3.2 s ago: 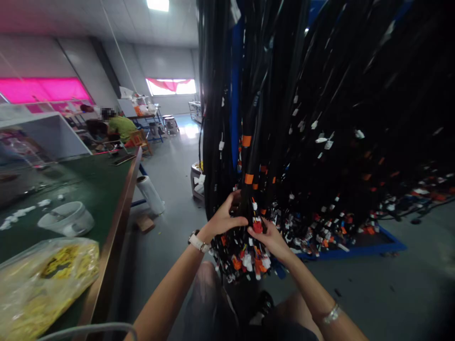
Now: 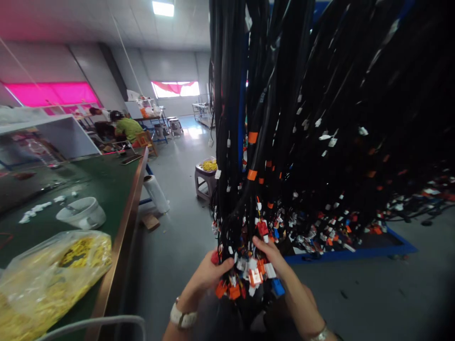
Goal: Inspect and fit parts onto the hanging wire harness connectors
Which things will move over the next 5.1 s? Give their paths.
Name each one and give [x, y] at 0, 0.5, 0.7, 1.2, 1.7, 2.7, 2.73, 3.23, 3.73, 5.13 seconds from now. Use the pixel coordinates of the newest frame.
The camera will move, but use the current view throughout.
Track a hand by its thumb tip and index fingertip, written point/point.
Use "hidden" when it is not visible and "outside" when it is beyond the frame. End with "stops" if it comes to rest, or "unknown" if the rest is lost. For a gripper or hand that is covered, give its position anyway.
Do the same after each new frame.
black wire harness bundle with two orange bands: [247, 177] [227, 172] [226, 167] [234, 167] [239, 168] [228, 166] [227, 167] [231, 167] stops
thick black wire harness bundle with colored connectors: [274, 176] [274, 176] [274, 176] [267, 166] [286, 181] [273, 177] [273, 177] [275, 179] [269, 184] [272, 185]
left hand: [232, 257]/[231, 248] [239, 204]/[210, 170] [230, 192]/[220, 166] [245, 192]/[244, 187] [267, 174]/[264, 164] [257, 202]/[260, 196] [256, 202]/[260, 196] [260, 209]/[257, 203] [263, 205]/[262, 200] [263, 202]/[263, 192]

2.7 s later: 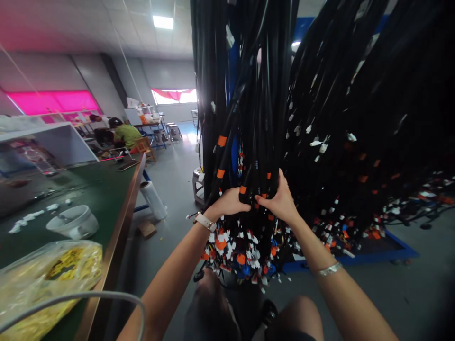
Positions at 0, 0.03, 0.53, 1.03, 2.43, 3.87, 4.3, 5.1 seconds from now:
left hand: [249, 209]/[253, 203] [249, 209]/[252, 203] [251, 217]/[249, 211] [255, 212]/[255, 207] [254, 209]/[256, 198] [253, 191]/[252, 190] [254, 200]/[252, 192] [247, 211]/[248, 204]
right hand: [257, 196]/[275, 165] [258, 196]/[276, 165] [269, 204]/[282, 190] [257, 233]/[238, 238] [248, 255]/[247, 238] [262, 275]/[248, 263] unknown

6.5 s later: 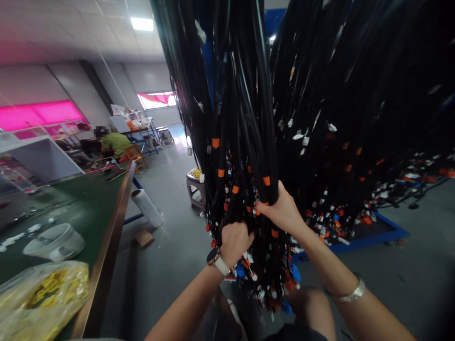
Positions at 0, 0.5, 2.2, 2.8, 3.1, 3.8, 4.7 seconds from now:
black wire harness bundle with two orange bands: [221, 172] [212, 169] hidden hidden [217, 179] [221, 172] [214, 172]
thick black wire harness bundle with colored connectors: [264, 187] [267, 181] [263, 180] [263, 179] [259, 178] [263, 181] [276, 180]
left hand: [253, 231]/[243, 232] [236, 227]/[227, 219] unknown
right hand: [260, 202]/[265, 190] [262, 197]/[265, 183] [258, 197]/[259, 186] [258, 195]/[259, 184] [254, 190]/[256, 180] [256, 191]/[260, 179] [267, 196]/[270, 190]

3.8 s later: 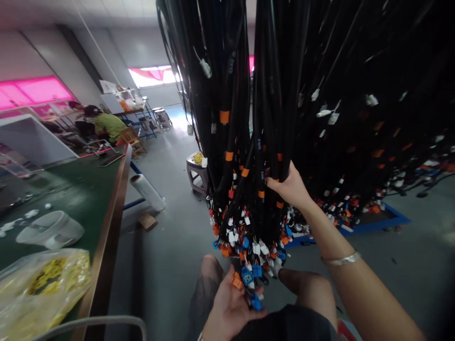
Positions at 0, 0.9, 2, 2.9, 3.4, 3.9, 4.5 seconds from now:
thick black wire harness bundle with colored connectors: [275, 168] [293, 166] [292, 175] [286, 172] [293, 172] [292, 175] [337, 180]
left hand: [233, 265]/[250, 274] [202, 250]/[208, 257] [275, 250]/[273, 238] [240, 256]/[231, 251] [242, 255]/[242, 258] unknown
right hand: [266, 179]/[272, 165] [280, 184]/[284, 178] [276, 198]/[292, 175] [275, 188]/[285, 176] [282, 187]/[293, 175] [282, 193]/[287, 178] [321, 206]/[329, 188]

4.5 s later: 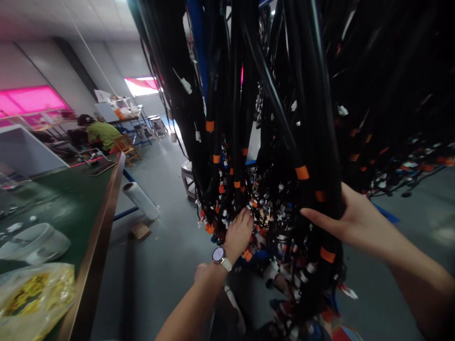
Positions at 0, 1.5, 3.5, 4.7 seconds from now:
thick black wire harness bundle with colored connectors: [314, 185] [296, 186] [269, 188] [255, 189]
left hand: [249, 225]/[254, 218] [216, 235]/[219, 225] [238, 251]/[228, 235] [260, 228]/[258, 229]
right hand: [301, 209]/[308, 192] [283, 197]/[283, 189] [257, 221]/[261, 211] [285, 268]/[269, 280]

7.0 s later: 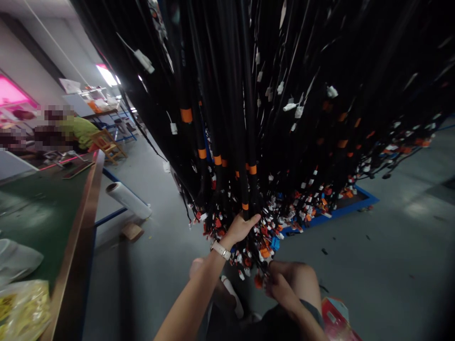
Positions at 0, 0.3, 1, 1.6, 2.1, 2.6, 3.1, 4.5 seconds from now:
thick black wire harness bundle with colored connectors: [248, 175] [248, 176] [242, 182] [239, 184] [228, 191] [232, 190] [234, 188] [209, 197]
left hand: [259, 215]/[259, 214] [256, 216]/[256, 216] [248, 235]/[250, 226] [241, 243]/[248, 224] [232, 254]/[238, 236] [234, 249]/[238, 234] [235, 244]/[239, 232] [203, 172]/[166, 137]
right hand: [262, 285]/[259, 276] [263, 274]/[260, 274] [262, 258]/[264, 253] [279, 259]/[281, 255] [252, 249]/[255, 232] [265, 273]/[261, 275] [253, 277]/[241, 300] [201, 245]/[204, 219]

